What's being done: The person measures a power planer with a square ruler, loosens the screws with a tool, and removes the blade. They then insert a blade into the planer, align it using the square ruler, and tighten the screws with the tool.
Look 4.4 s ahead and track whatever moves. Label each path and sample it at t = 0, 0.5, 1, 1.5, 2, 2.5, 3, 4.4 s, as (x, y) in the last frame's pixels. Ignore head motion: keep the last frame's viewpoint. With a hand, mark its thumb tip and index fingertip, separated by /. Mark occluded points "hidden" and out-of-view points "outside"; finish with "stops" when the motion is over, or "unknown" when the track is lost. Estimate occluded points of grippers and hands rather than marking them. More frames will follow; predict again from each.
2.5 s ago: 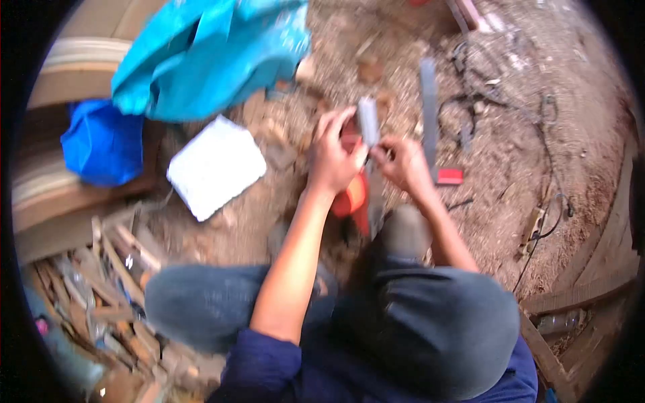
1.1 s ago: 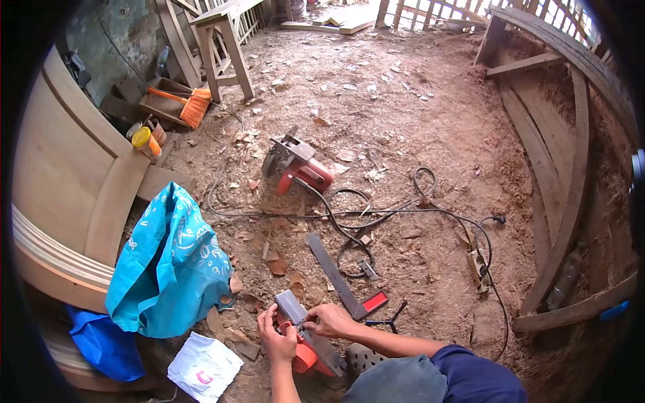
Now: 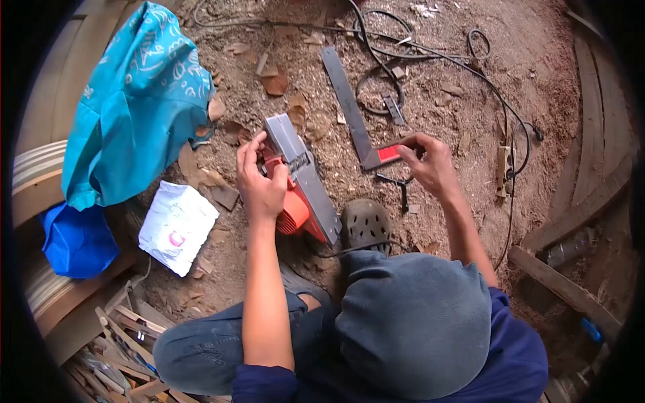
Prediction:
black Y-shaped socket wrench: (403, 184) (400, 183) (415, 175) (343, 165) (332, 161) (326, 162) (329, 164) (418, 186)
right hand: (398, 150)/(397, 146) (405, 187)/(406, 181) (419, 182)/(413, 173) (338, 164)/(339, 164) (334, 167)/(327, 159) (322, 163)/(336, 165) (320, 162)/(334, 174) (321, 170)/(312, 151)

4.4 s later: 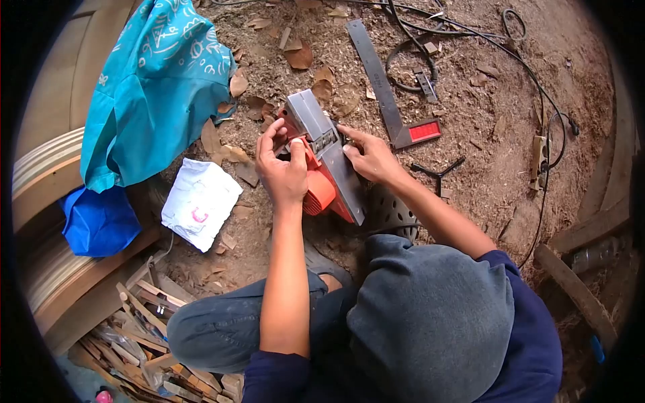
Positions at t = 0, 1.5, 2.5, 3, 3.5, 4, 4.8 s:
small metal planer blade: (426, 87) (427, 85) (324, 139) stops
right hand: (348, 148)/(339, 128) (426, 89)/(436, 83) (338, 136)/(332, 128) stops

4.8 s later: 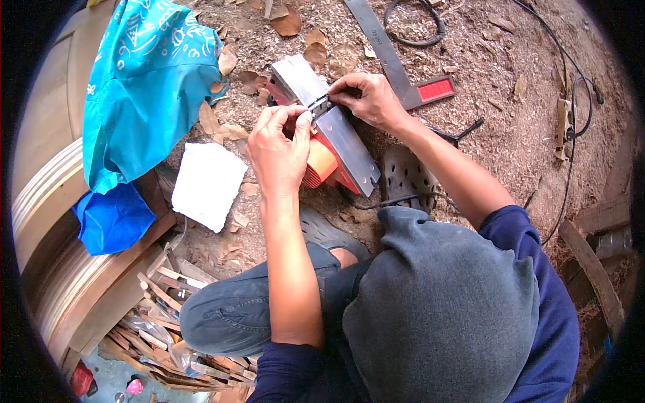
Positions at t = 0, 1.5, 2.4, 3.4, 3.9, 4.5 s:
right hand: (334, 98)/(331, 90) (332, 103)/(333, 96) (332, 103)/(335, 99) (317, 115)/(319, 109) (320, 114)/(322, 109) (316, 117)/(321, 114)

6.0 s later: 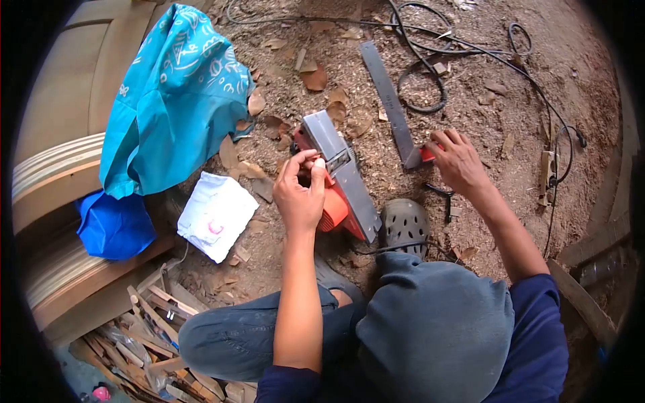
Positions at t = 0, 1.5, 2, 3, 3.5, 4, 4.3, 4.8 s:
steel square ruler with red handle: (394, 115) (351, 153) (353, 154) (354, 154) (354, 154) (354, 152) (353, 153) (346, 159)
left hand: (319, 163)/(312, 154) (395, 221)/(395, 193) (393, 220)/(392, 199) (395, 220)/(392, 199) (395, 222)/(392, 200) (394, 219)/(393, 197) (394, 221)/(392, 197) (390, 231)/(388, 205)
right hand: (443, 160)/(429, 142) (367, 149)/(367, 152) (357, 145)/(360, 154) (355, 149)/(359, 151) (359, 152)/(359, 151) (357, 149)/(358, 150) (354, 147)/(358, 149) (351, 149)/(357, 152)

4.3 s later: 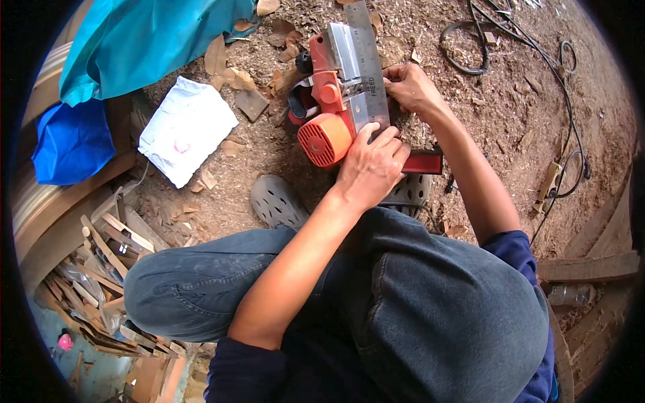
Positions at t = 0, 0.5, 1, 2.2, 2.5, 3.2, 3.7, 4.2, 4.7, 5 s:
steel square ruler with red handle: (372, 85) (363, 88) (362, 90) (362, 89) (361, 90) (361, 89) (372, 68) (443, 77) (450, 77) (450, 77)
left hand: (399, 174)/(406, 147) (394, 185)/(402, 155) (392, 186)/(400, 156) (393, 187)/(401, 156) (393, 187)/(401, 156) (394, 187)/(401, 156) (402, 173)/(412, 139) (339, 88)/(330, 64) (336, 81)/(329, 63) (335, 77)/(325, 62)
right hand: (373, 79)/(374, 84) (370, 80)/(373, 86) (371, 86)/(374, 88) (368, 89)/(374, 88) (369, 81)/(373, 86) (369, 82)/(373, 86) (415, 156)/(417, 144) (466, 131)/(470, 124) (360, 90)/(360, 84) (358, 87)/(357, 81)

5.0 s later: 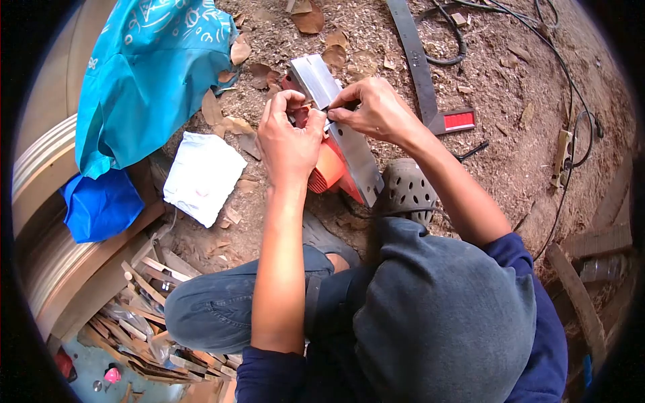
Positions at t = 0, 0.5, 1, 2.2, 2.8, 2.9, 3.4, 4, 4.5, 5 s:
orange power planer: (330, 131) (330, 133) (330, 133) (330, 134) (330, 132) (329, 133) (329, 133) (317, 137) stops
steel square ruler with red handle: (422, 77) (422, 77) (422, 77) (422, 77) (422, 77) (422, 77) (422, 77) (420, 75) (374, 78) (333, 84)
left hand: (312, 111)/(300, 100) (318, 124)/(302, 104) (324, 126)/(304, 103) (325, 128)/(304, 105) (324, 127)/(304, 104) (324, 127)/(304, 104) (323, 127)/(303, 104) (328, 133)/(304, 112) (422, 185)/(421, 135) (395, 185)/(397, 152)
right hand: (335, 114)/(336, 107) (334, 116)/(333, 108) (336, 116)/(334, 110) (340, 115)/(336, 111) (337, 117)/(334, 111) (336, 116)/(334, 110) (335, 117)/(334, 110) (457, 135)/(444, 114) (443, 171)/(426, 146) (405, 151)/(401, 124)

